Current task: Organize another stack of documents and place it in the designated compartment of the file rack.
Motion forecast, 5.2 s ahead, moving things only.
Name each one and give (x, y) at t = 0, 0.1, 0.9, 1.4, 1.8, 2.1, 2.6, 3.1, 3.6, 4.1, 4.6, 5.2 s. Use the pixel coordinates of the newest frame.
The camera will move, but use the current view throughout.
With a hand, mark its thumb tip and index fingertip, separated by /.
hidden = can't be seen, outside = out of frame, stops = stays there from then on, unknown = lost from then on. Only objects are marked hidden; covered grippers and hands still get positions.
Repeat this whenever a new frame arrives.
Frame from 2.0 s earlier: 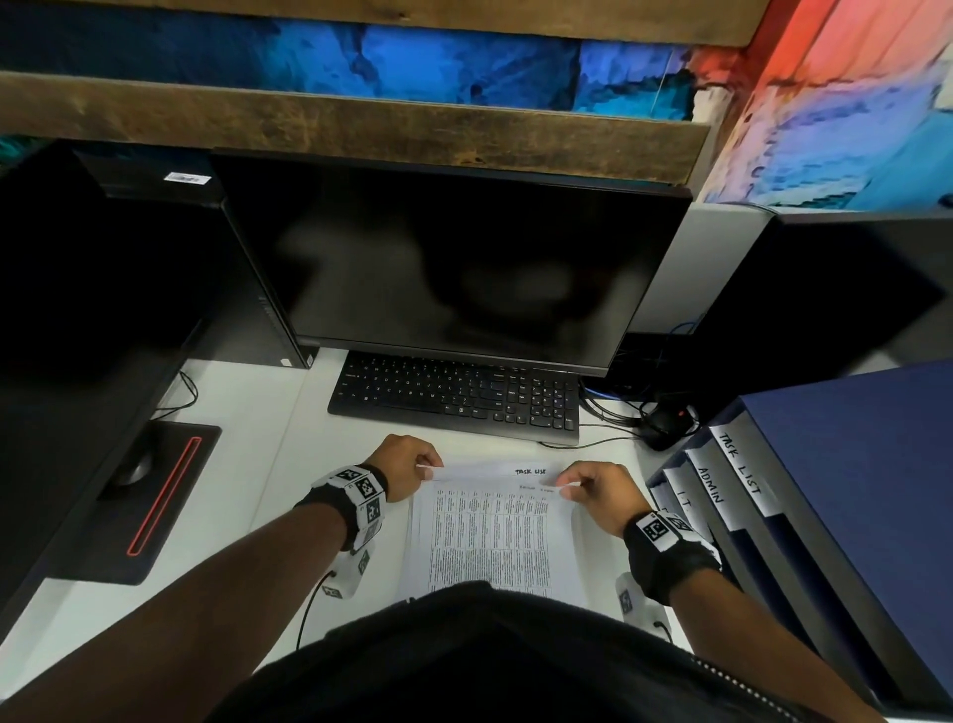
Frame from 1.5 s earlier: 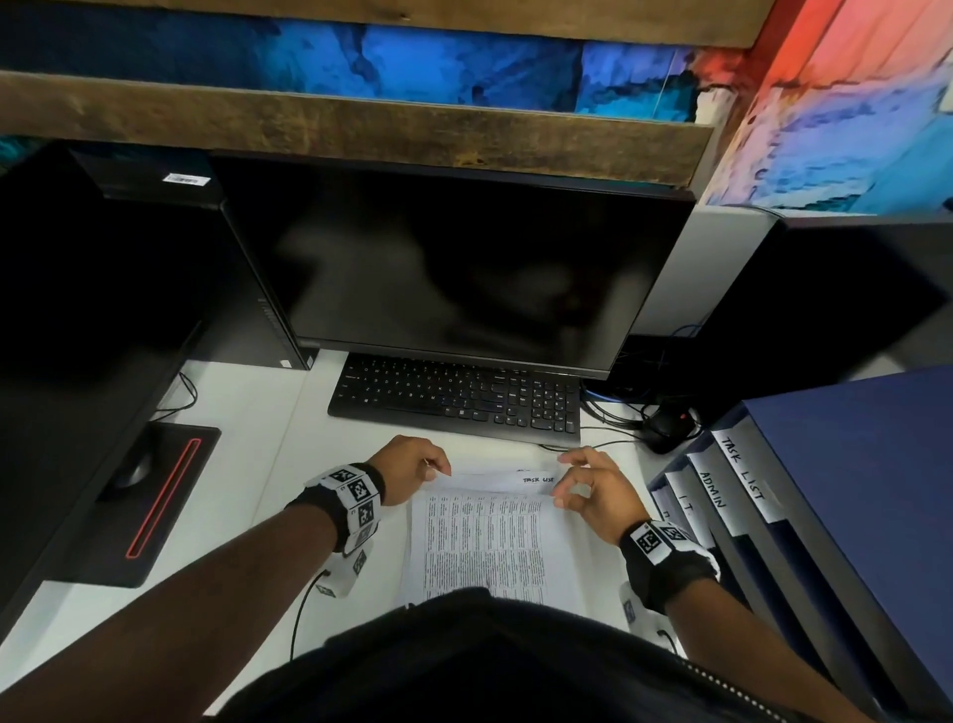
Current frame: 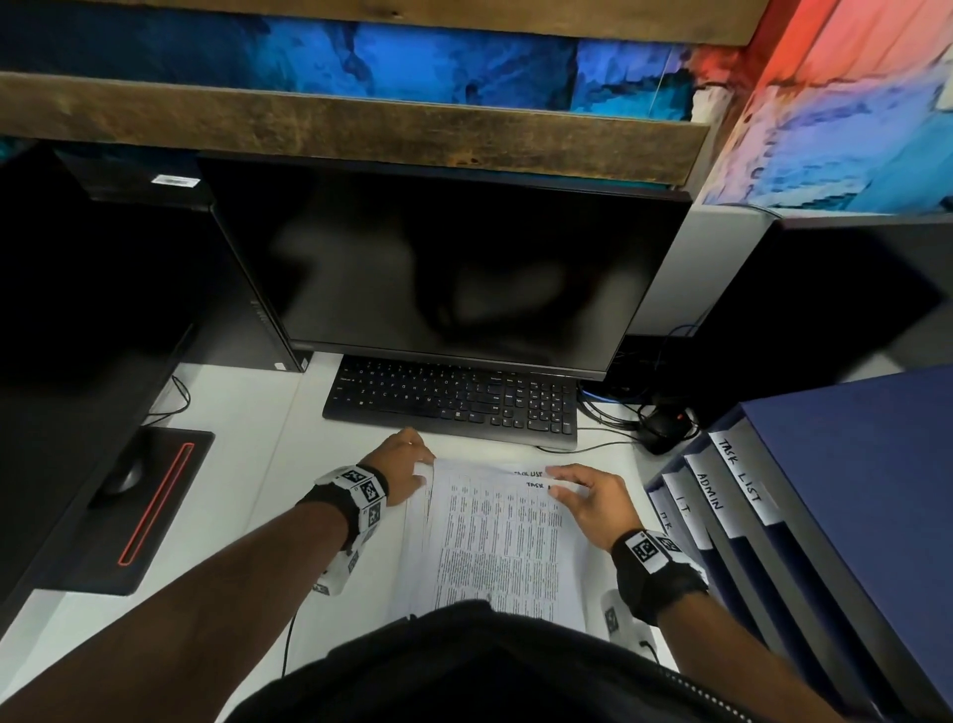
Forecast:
left hand: (423, 475)/(432, 459) (422, 474)/(433, 463) (432, 487)/(433, 469) (411, 466)/(425, 447) (429, 478)/(453, 474) (440, 474)/(458, 470) (427, 478)/(432, 460) (433, 479)/(435, 479) (440, 473)/(447, 478) (423, 477)/(433, 452) (412, 478)/(433, 482) (432, 498)/(446, 507)
right hand: (551, 489)/(543, 470) (553, 496)/(542, 473) (542, 509)/(537, 507) (538, 513)/(533, 511) (536, 504)/(530, 498) (540, 506)/(536, 500) (545, 512)/(534, 510) (536, 520)/(528, 515) (532, 517)/(515, 516) (534, 519)/(521, 519) (534, 520)/(518, 517) (536, 514)/(516, 511)

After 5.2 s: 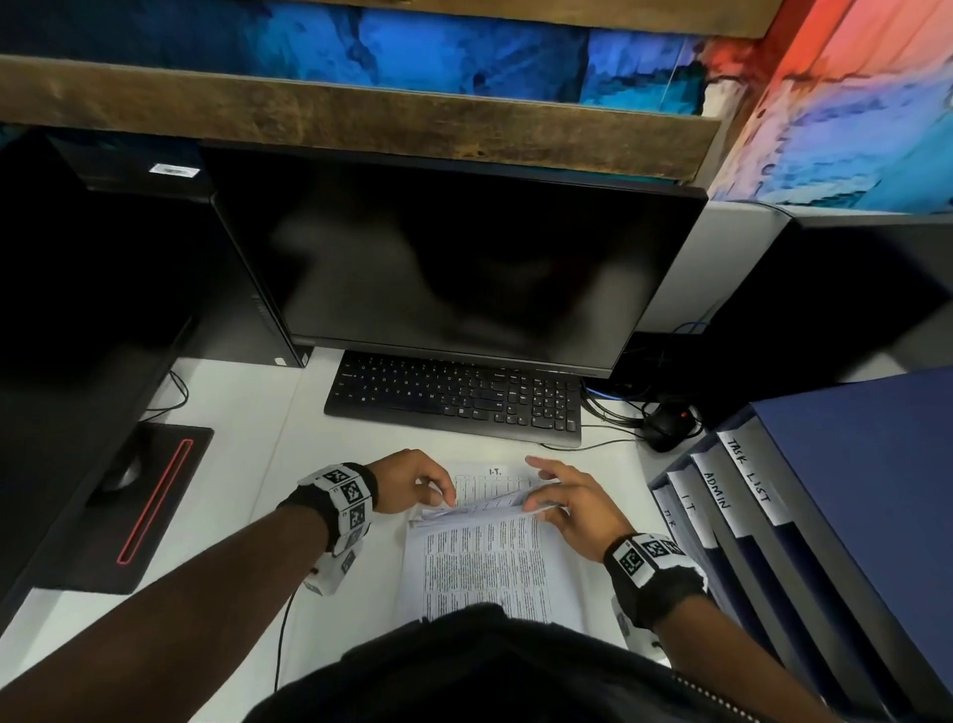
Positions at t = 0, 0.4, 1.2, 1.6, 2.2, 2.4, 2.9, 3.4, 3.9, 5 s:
left hand: (437, 496)/(451, 506) (433, 474)/(440, 460) (433, 476)/(454, 473) (457, 503)/(471, 505) (438, 472)/(441, 461) (444, 478)/(447, 473) (438, 478)/(459, 484) (440, 458)/(437, 450) (452, 483)/(444, 464) (429, 479)/(437, 466)

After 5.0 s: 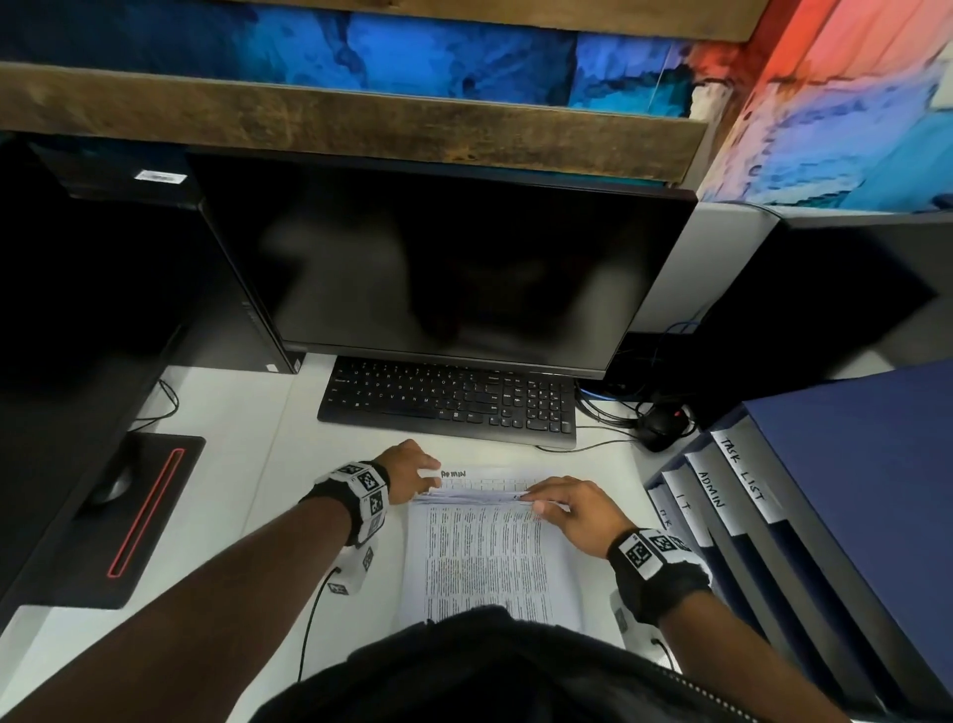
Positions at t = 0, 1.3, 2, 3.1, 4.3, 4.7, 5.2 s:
stack of printed documents: (490, 553) (484, 556) (489, 552) (493, 561) (500, 573) (557, 583) (501, 557)
printed sheet headed Task List: hidden (478, 483) (484, 480) (481, 508) (415, 403) (487, 549) (496, 548)
left hand: (426, 484)/(433, 470) (430, 460)/(435, 449) (412, 478)/(432, 478) (437, 510)/(433, 516) (301, 287)/(313, 288) (437, 451)/(447, 466) (450, 452)/(447, 450)
right hand: (533, 502)/(521, 500) (519, 522)/(510, 514) (529, 508)/(521, 500) (540, 522)/(533, 524) (532, 485)/(526, 489) (539, 454)/(530, 487) (531, 485)/(527, 485)

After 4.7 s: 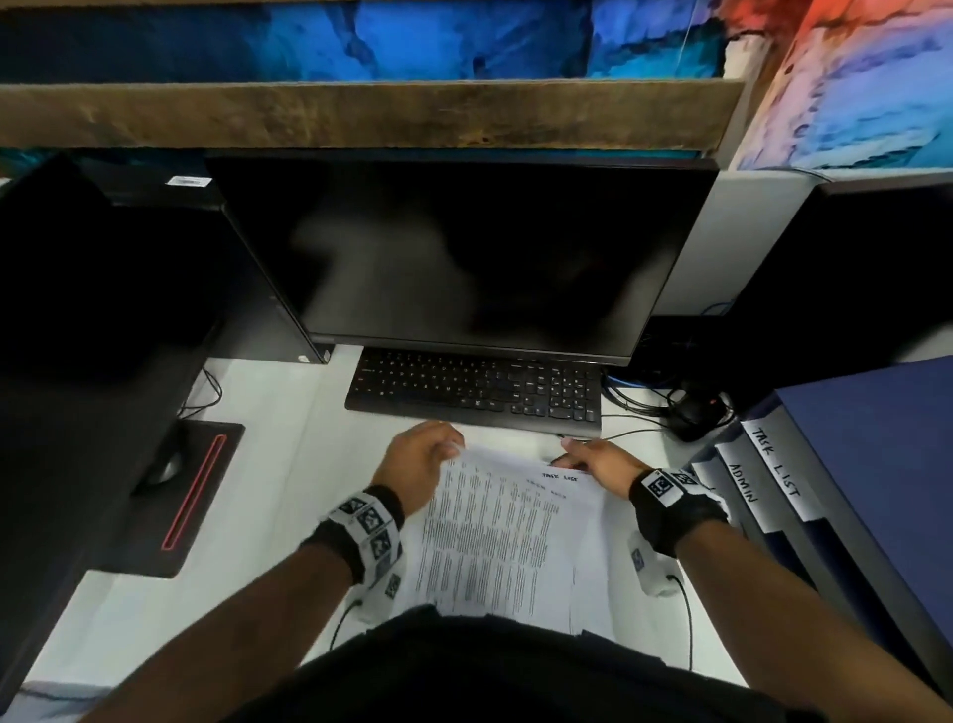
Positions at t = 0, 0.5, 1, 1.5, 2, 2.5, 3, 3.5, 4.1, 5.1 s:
stack of printed documents: (573, 574) (517, 545) (513, 543) (514, 549) (512, 555) (514, 550) (514, 550) (569, 583) (513, 546) (517, 552)
printed sheet headed Task List: (521, 469) (521, 469) (521, 469) (522, 476) (519, 480) (464, 423) (445, 389) (489, 493) (513, 540) hidden
left hand: (451, 440)/(459, 454) (465, 441)/(464, 439) (421, 463)/(446, 453) (434, 479)/(452, 485) (437, 473)/(451, 478) (391, 340)/(398, 349) (333, 275)/(343, 274) (413, 376)/(422, 381) (443, 460)/(457, 459) (427, 473)/(436, 461)
right hand: (556, 443)/(548, 476) (548, 474)/(546, 474) (552, 492)/(545, 484) (560, 504)/(551, 500) (565, 519)/(556, 514) (567, 499)/(559, 496) (557, 482)/(552, 485) (581, 453)/(571, 489) (556, 463)/(575, 498) (571, 524)/(555, 514)

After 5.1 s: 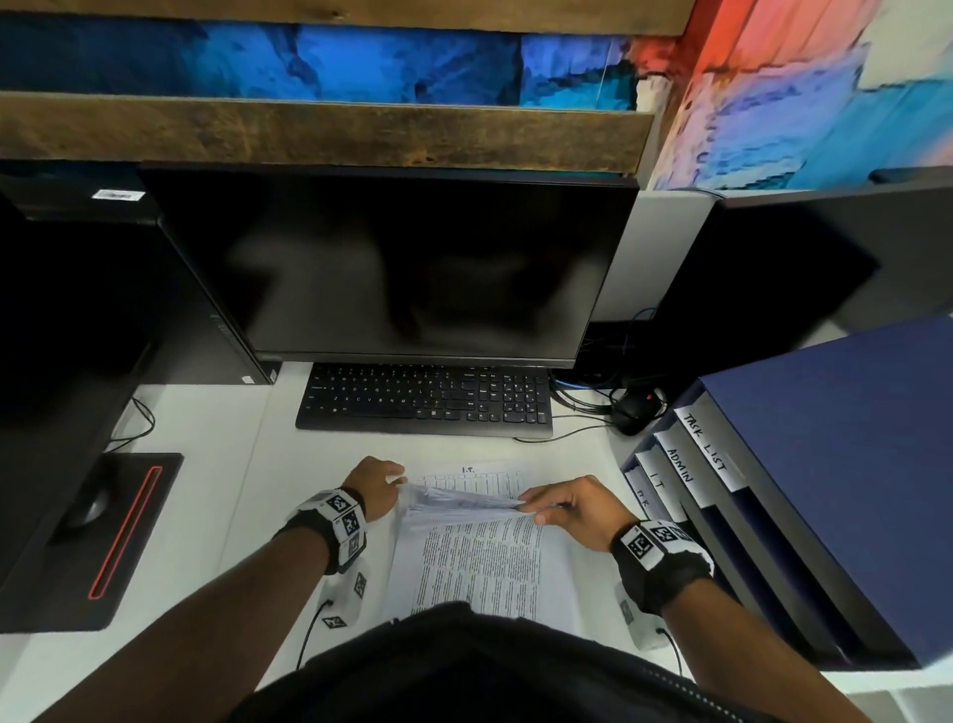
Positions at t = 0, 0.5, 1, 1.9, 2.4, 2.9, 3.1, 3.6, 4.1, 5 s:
left hand: (388, 486)/(395, 474) (392, 495)/(398, 462) (398, 490)/(409, 470) (411, 469)/(410, 470) (402, 477)/(408, 479) (406, 497)/(415, 505) (402, 492)/(407, 498) (394, 489)/(401, 494) (398, 487)/(400, 492) (412, 474)/(418, 463)
right hand: (532, 520)/(516, 511) (539, 511)/(524, 506) (538, 511)/(521, 506) (521, 511)/(506, 508) (522, 509)/(508, 506) (511, 510)/(499, 502) (511, 512)/(501, 507) (511, 514)/(499, 504) (509, 513)/(498, 502) (512, 504)/(497, 502)

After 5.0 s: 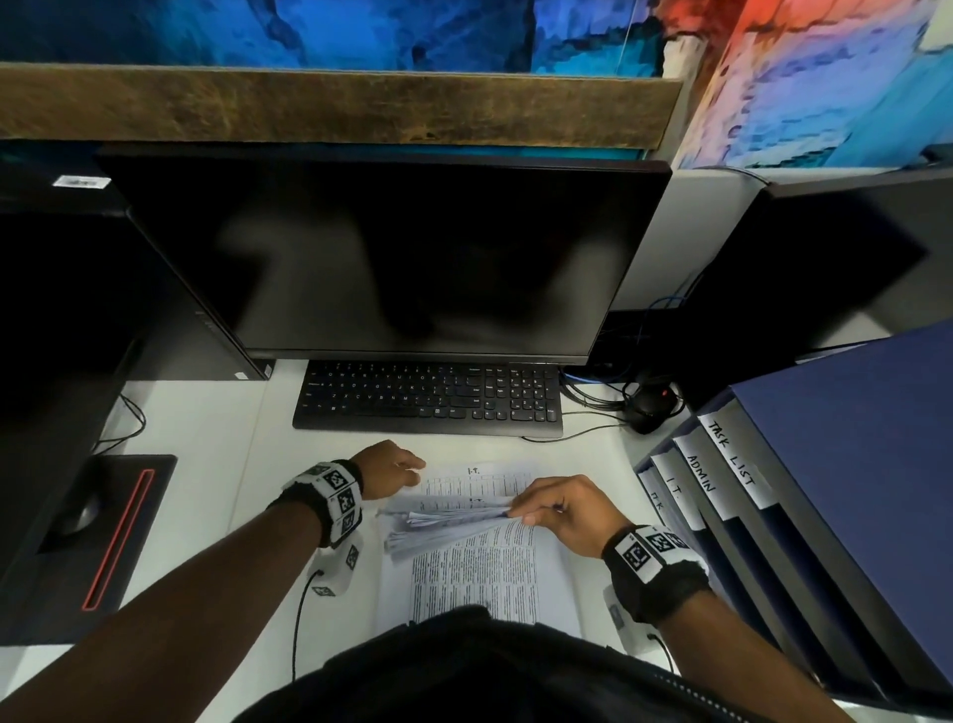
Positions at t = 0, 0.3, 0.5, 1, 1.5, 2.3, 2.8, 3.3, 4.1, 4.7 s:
left hand: (416, 477)/(422, 465) (419, 492)/(423, 490) (413, 508)/(451, 501) (409, 473)/(402, 450) (423, 496)/(419, 490) (404, 482)/(403, 468) (424, 502)/(449, 496) (415, 453)/(422, 451) (401, 505)/(432, 515) (412, 481)/(426, 496)

